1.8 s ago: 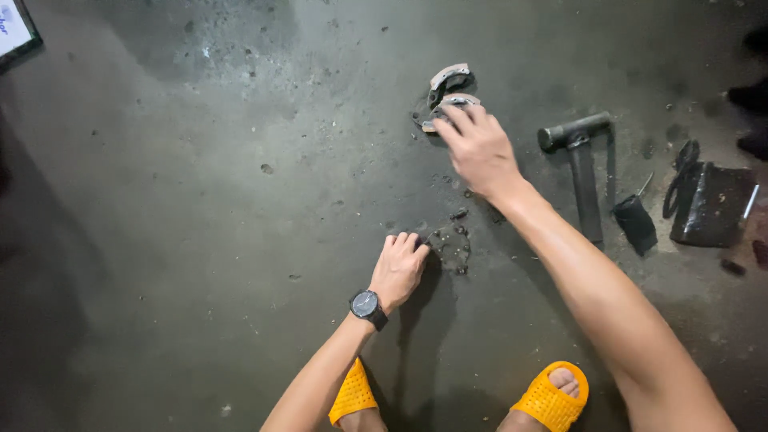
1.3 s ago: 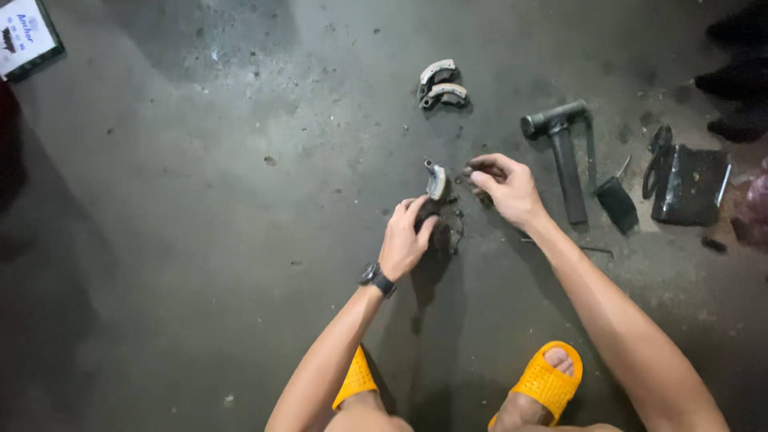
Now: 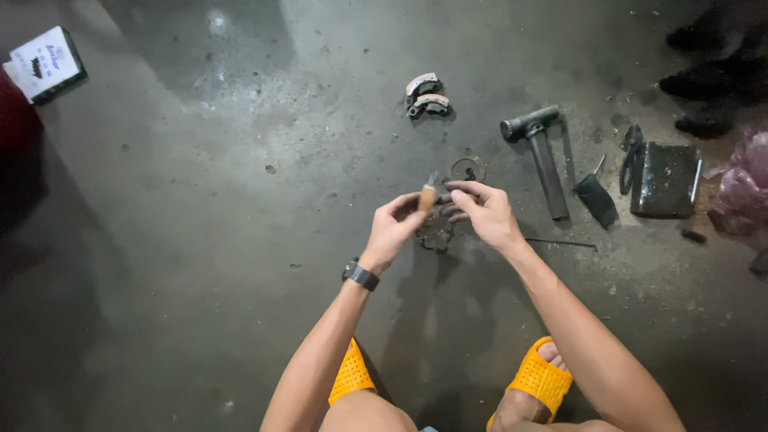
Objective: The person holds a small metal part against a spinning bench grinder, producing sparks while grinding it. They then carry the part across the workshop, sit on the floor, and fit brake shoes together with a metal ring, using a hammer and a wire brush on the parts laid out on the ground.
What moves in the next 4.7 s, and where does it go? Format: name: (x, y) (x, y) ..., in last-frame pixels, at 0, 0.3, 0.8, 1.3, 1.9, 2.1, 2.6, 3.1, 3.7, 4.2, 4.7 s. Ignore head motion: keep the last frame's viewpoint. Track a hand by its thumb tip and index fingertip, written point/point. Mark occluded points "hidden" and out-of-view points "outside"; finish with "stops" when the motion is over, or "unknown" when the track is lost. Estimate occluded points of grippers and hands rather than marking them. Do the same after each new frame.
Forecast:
curved brake shoe: (428, 197) (444, 214) hidden hidden (448, 252) (448, 252) (448, 252) (448, 252) (444, 253) (400, 243) (402, 215)
curved brake shoe: (431, 103) (431, 103) (431, 103) (431, 103) (431, 103) (431, 103) (421, 165) (443, 206) (445, 212) (460, 242) (460, 242)
dark round metal plate with pins: (434, 234) (434, 234) (434, 234) (434, 234) (434, 234) (434, 234) (434, 234) (434, 234) (434, 234) (431, 224) (434, 213)
left hand: (424, 213)/(425, 193) (450, 229)/(437, 201) (439, 258)/(437, 249) (433, 259)/(433, 251) (380, 204)/(375, 209) (368, 180)/(366, 180) (395, 179)/(389, 173) (415, 206)/(410, 215) (444, 283)/(450, 263) (389, 263)/(396, 235) (391, 228)/(398, 210)
right hand: (456, 195)/(447, 189) (456, 199)/(461, 188) (451, 220)/(453, 209) (445, 221)/(448, 209) (439, 205)/(440, 200) (444, 134)/(450, 108) (426, 181)/(434, 161) (438, 216)/(437, 196) (442, 219)/(444, 208) (449, 213)/(447, 200) (452, 183)/(453, 170)

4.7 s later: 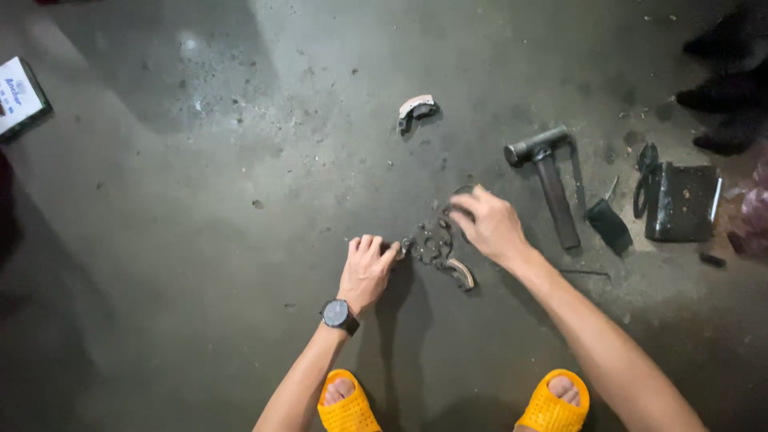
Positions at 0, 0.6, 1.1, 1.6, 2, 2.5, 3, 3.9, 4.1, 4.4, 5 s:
curved brake shoe: (400, 251) (400, 251) hidden hidden hidden hidden hidden (387, 262) stops
curved brake shoe: (416, 108) (423, 145) (452, 240) (451, 254) (414, 236) (410, 236) (419, 241) (457, 256) (455, 255) (460, 255) (459, 250)
long thin metal file: (577, 175) (577, 175) (577, 175) (577, 175) (577, 175) (563, 166) (572, 228) (561, 296) (554, 291) (562, 288) (538, 277)
left hand: (389, 262)/(396, 243) (385, 264)/(398, 244) (428, 234)/(429, 229) (449, 264)/(441, 241) (412, 247)/(411, 237) (404, 247)/(408, 230) (423, 253)/(422, 228) (456, 272)/(455, 255) stops
right hand: (452, 214)/(453, 200) (426, 158)/(429, 138) (465, 245)/(457, 226) (453, 266)/(447, 238) (577, 212)/(581, 194) (557, 182)/(575, 185) (554, 222)/(555, 215) (531, 281)/(526, 275) (523, 277)/(520, 272) (530, 274)/(525, 268) (516, 269)/(513, 266)

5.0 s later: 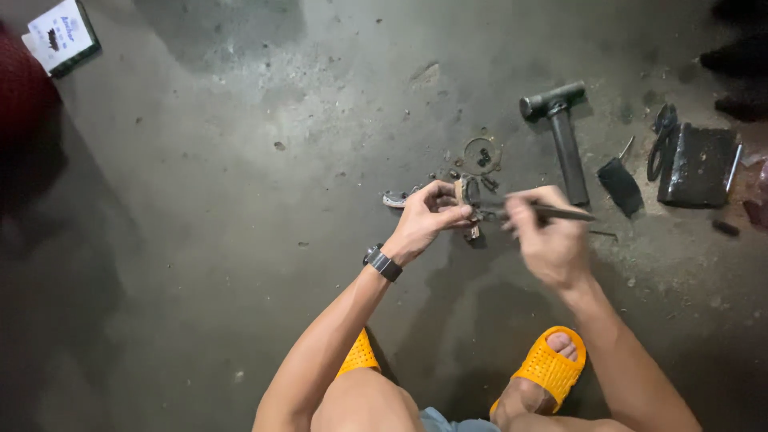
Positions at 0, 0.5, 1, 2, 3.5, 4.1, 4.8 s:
curved brake shoe: (395, 200) (395, 200) (395, 200) (395, 200) hidden (369, 190) (385, 168)
curved brake shoe: (466, 192) (465, 190) (465, 190) (458, 194) (474, 217) (448, 206) hidden
long thin metal file: (539, 209) (534, 210) (538, 211) (574, 213) (605, 119) stops
dark round metal plate with pins: hidden hidden hidden hidden (443, 198) (411, 207) (418, 203)
left hand: (462, 210)/(461, 195) (462, 209)/(461, 193) (461, 209)/(461, 194) (459, 212)/(457, 197) (430, 220)/(426, 199) (374, 210)/(376, 188) (373, 188)/(386, 170)
right hand: (518, 201)/(515, 200) (515, 202)/(512, 199) (518, 203)/(516, 199) (521, 204)/(518, 202) (472, 226)/(475, 212) (438, 209)/(445, 195) (437, 202)/(441, 195)

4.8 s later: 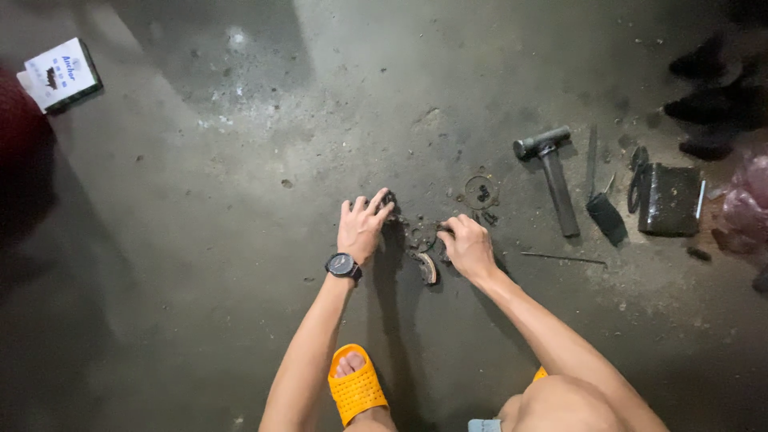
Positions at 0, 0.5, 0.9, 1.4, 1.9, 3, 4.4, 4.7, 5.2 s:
left hand: (377, 222)/(390, 204) (395, 225)/(392, 201) (423, 259)/(411, 230) (423, 261)/(409, 234) (422, 261)/(409, 236) (417, 258)/(409, 233) (414, 261)/(408, 240) stops
right hand: (441, 235)/(444, 229) (438, 238)/(446, 231) (435, 237)/(442, 229) (444, 241)/(443, 234) (479, 201)/(479, 191) (427, 221)/(425, 212) (428, 252)/(428, 242) (425, 254)/(428, 246) (481, 196)/(489, 186)

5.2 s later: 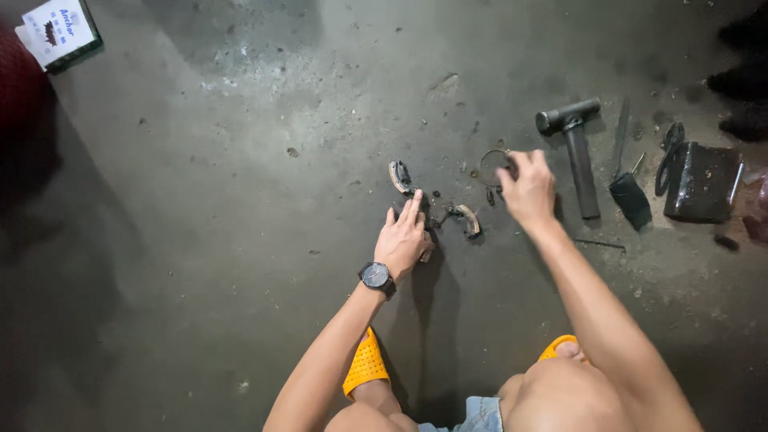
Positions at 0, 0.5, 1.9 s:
left hand: (425, 239)/(418, 216) (430, 223)/(424, 195) (406, 213)/(405, 205)
right hand: (498, 172)/(506, 161) (456, 194)/(451, 191) (500, 202)/(505, 192)

